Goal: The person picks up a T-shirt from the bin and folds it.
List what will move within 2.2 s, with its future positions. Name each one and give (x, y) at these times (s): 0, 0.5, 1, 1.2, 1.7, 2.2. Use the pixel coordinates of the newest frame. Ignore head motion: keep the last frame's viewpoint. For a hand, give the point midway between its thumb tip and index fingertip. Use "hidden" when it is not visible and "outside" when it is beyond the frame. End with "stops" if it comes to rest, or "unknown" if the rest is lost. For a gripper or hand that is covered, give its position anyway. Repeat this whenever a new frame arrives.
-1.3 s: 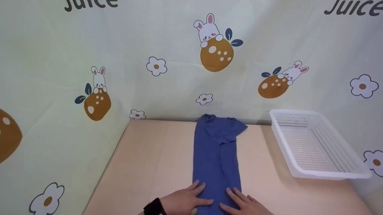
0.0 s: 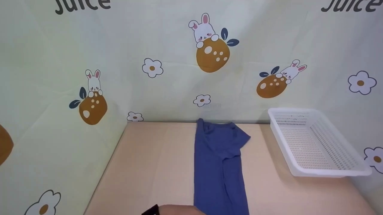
left hand: outside (212, 180) (207, 164) (204, 158) (191, 164) (215, 202)

